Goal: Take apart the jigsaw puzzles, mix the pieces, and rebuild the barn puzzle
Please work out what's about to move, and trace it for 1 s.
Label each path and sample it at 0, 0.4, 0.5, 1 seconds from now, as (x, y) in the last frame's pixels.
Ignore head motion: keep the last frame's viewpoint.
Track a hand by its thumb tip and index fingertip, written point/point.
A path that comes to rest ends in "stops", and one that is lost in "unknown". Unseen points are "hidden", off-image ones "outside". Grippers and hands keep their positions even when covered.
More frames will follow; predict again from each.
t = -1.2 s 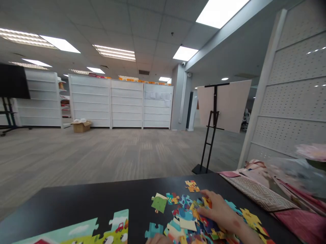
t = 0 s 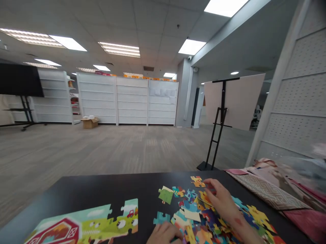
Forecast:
pile of loose jigsaw pieces: (206, 217) (205, 227) (208, 229) outside
right hand: (207, 188)/(204, 185) (200, 232)/(194, 207) outside/(190, 224) outside

